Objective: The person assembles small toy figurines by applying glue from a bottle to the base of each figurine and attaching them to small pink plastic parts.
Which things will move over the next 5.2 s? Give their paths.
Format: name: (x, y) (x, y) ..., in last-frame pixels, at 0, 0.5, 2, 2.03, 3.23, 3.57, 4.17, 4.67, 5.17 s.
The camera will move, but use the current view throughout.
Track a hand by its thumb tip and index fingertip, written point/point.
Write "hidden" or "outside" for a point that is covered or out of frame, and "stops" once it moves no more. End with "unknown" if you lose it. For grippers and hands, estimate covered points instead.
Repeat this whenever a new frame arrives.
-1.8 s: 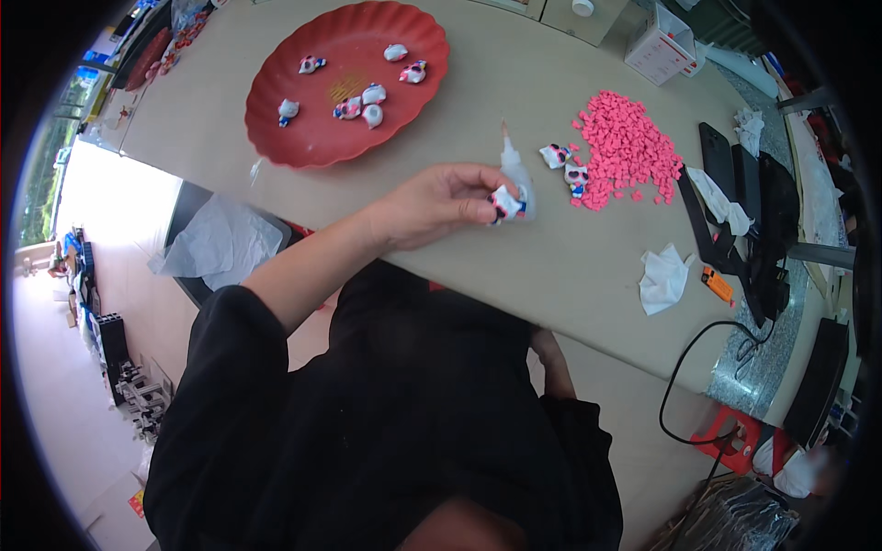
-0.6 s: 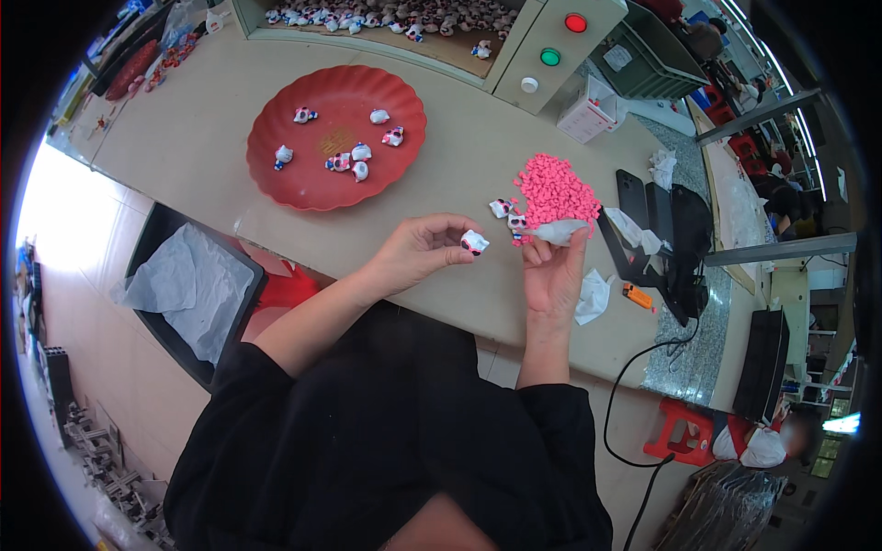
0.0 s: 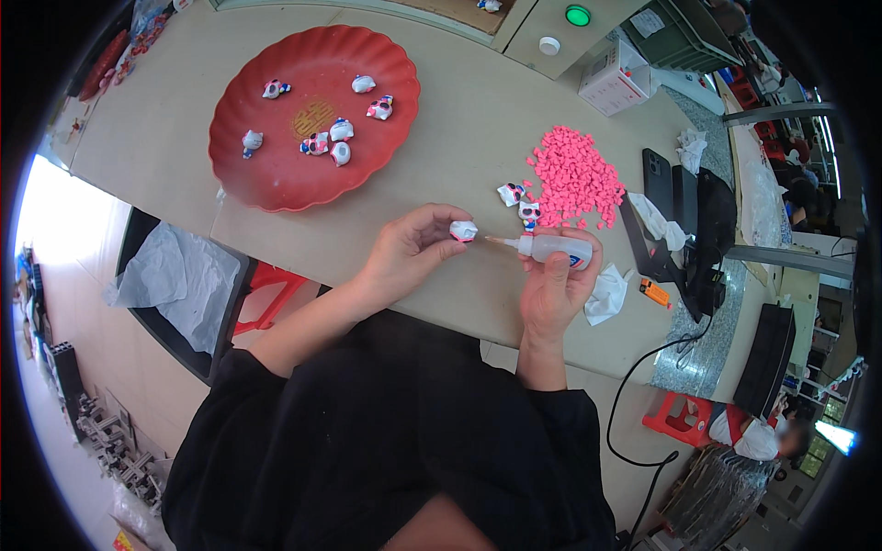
glue bottle: (554, 249) (547, 248) (543, 252) (543, 252) (539, 255) (537, 256) (536, 255) (555, 252) (536, 255)
right hand: (566, 257)/(567, 233) (549, 255)/(564, 234) (539, 256)/(559, 241) (537, 257)/(559, 242) (526, 261)/(553, 244) (526, 261)/(551, 244) (527, 260)/(552, 243) (558, 255)/(571, 242) (521, 259)/(552, 243)

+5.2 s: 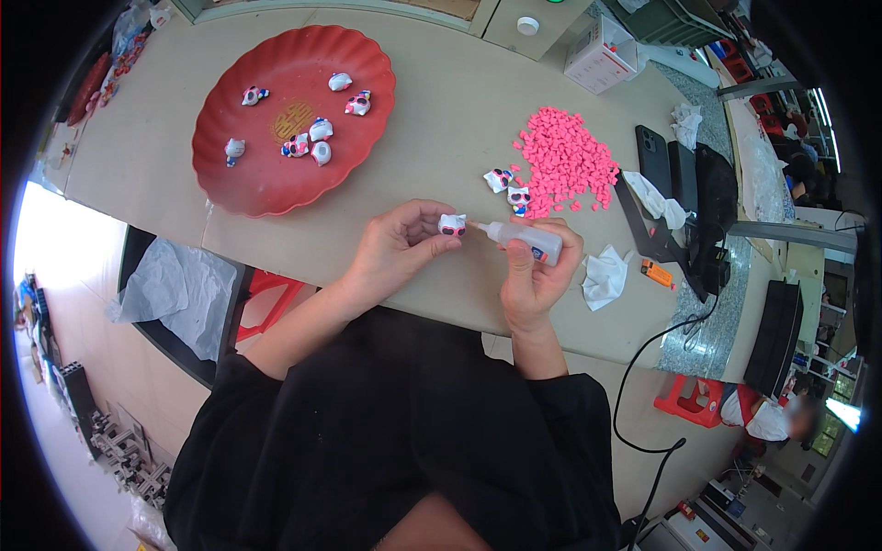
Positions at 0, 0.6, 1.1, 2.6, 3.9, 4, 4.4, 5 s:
glue bottle: (526, 241) (528, 241) (529, 243) (610, 228) (536, 263) (537, 264) (538, 261) (522, 266)
white cat figurine: (452, 225) (449, 223) (449, 223) (485, 248) (488, 254) (487, 255) (488, 256) (479, 244)
left hand: (455, 242)/(454, 217) (452, 242)/(452, 215) (452, 242)/(452, 215) (484, 264)/(489, 240) (484, 269)/(495, 244) (484, 270)/(494, 246) (484, 270)/(496, 247) (479, 259)/(491, 240)
right hand: (509, 247)/(541, 229) (509, 247)/(541, 229) (518, 246)/(543, 229) (616, 224)/(614, 212) (498, 265)/(515, 265) (499, 266)/(516, 265) (499, 267)/(518, 264) (490, 257)/(494, 249)

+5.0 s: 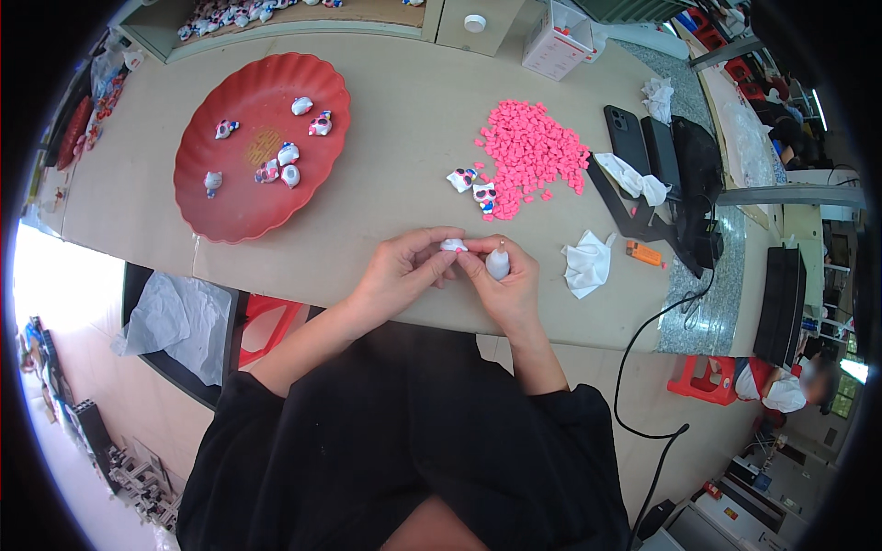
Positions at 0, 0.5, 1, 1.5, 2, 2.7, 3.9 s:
glue bottle: (498, 262) (486, 272) (481, 274) (484, 271) (504, 249) (495, 257) (493, 269)
left hand: (453, 260)/(463, 240) (448, 253)/(458, 235) (446, 252)/(457, 232) (450, 248)/(459, 230) (450, 240)/(456, 229) (454, 247)/(457, 226) (454, 256)/(455, 236)

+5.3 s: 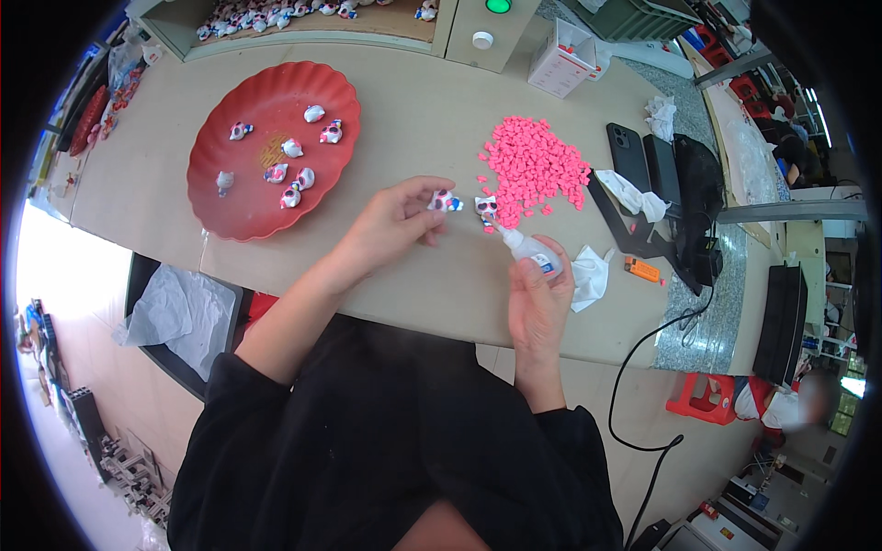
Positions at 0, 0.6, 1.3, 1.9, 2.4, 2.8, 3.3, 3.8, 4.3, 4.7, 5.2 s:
glue bottle: (533, 253) (517, 252) (505, 256) (504, 255) (504, 255) (499, 256) (496, 261) (500, 261) stops
white cat figurine: (444, 201) (437, 231) stops
left hand: (449, 215)/(457, 195) (445, 247)/(442, 223) stops
right hand: (526, 262)/(540, 236) (509, 257)/(523, 241) (495, 261)/(513, 245) (494, 261)/(512, 246) (492, 259)/(511, 245) (482, 261)/(507, 246) (477, 265)/(505, 250) (483, 264)/(508, 249) (488, 264)/(511, 249) (485, 263)/(508, 248) (495, 258)/(510, 247)

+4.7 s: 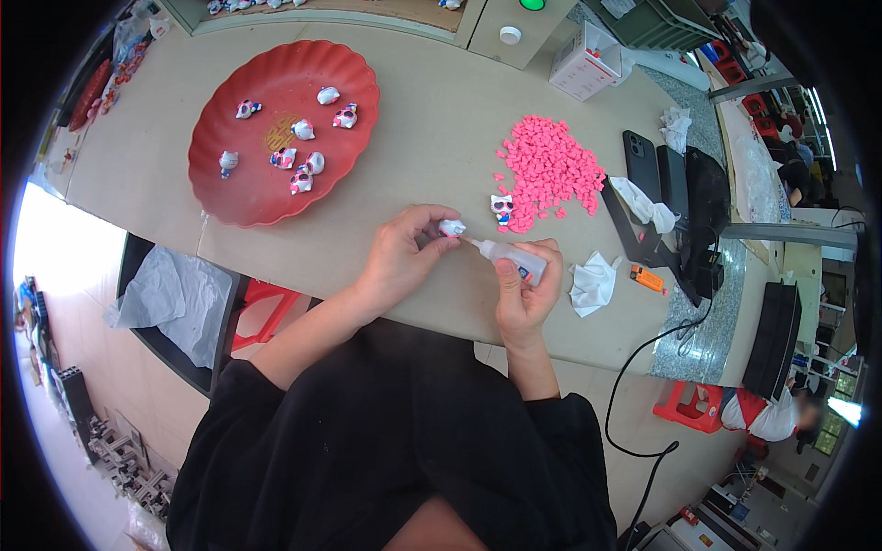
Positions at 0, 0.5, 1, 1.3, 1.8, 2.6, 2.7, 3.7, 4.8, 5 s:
glue bottle: (515, 259) (519, 257) (592, 260) (593, 238) (600, 220) (525, 268) (523, 268) (509, 274) (503, 267) (499, 262)
white cat figurine: (451, 227) (452, 226) (451, 228) (468, 242) (467, 245) (473, 246) (472, 247) (468, 247) (467, 238) (466, 234)
small pink plastic bow: hidden hidden hidden hidden (581, 203) (482, 256) (480, 256) (475, 252) (474, 246) (473, 240)
left hand: (454, 244)/(453, 220) (454, 243)/(455, 219) (457, 244)/(454, 221) (474, 256)/(474, 235) (472, 257)/(471, 236) (468, 257)/(479, 235) (466, 259)/(478, 237) (468, 259)/(480, 240) (469, 243)/(476, 232) (469, 238)/(475, 229)
right hand: (499, 263)/(523, 249) (509, 259)/(525, 248) (593, 263)/(609, 250) (578, 237)/(589, 216) (584, 215)/(587, 204) (496, 262)/(498, 251) (493, 263)/(496, 251) (483, 259)/(483, 249) (482, 250)/(481, 242) (480, 248)/(481, 240)

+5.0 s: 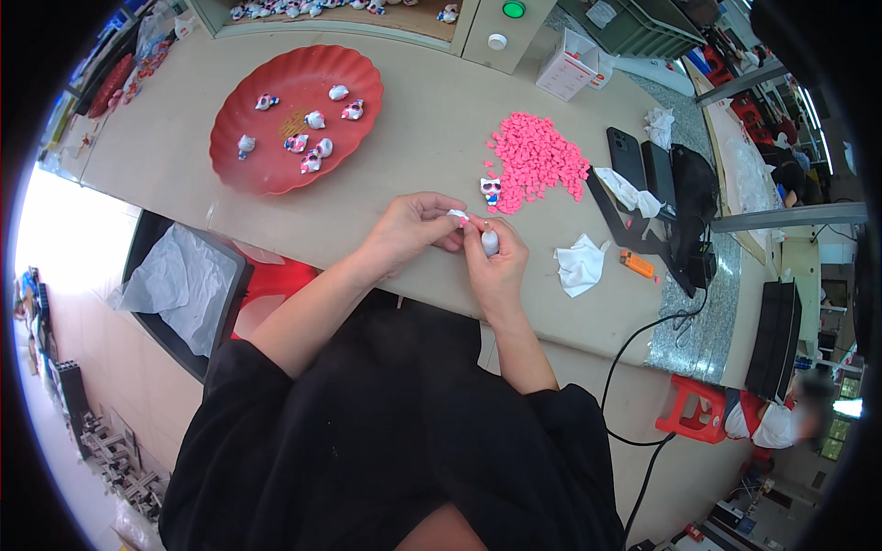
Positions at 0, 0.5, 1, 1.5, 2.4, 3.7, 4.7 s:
glue bottle: (489, 242) (474, 239) (504, 235) (508, 237) (479, 267) (493, 249) (533, 232)
white cat figurine: (458, 216) (451, 211) (463, 218) (469, 212) (455, 237) (453, 229) (303, 127)
left hand: (461, 218)/(466, 213) (454, 218)/(460, 210) (464, 207)/(465, 216) (465, 218)/(467, 214) (456, 240)/(467, 227) (459, 233)/(466, 220) (487, 208)/(479, 187)
right hand: (471, 229)/(471, 222) (463, 233)/(466, 222) (479, 224)/(477, 225) (479, 228)/(479, 223) (464, 251)/(470, 233) (470, 236)/(468, 231) (543, 231)/(545, 217)

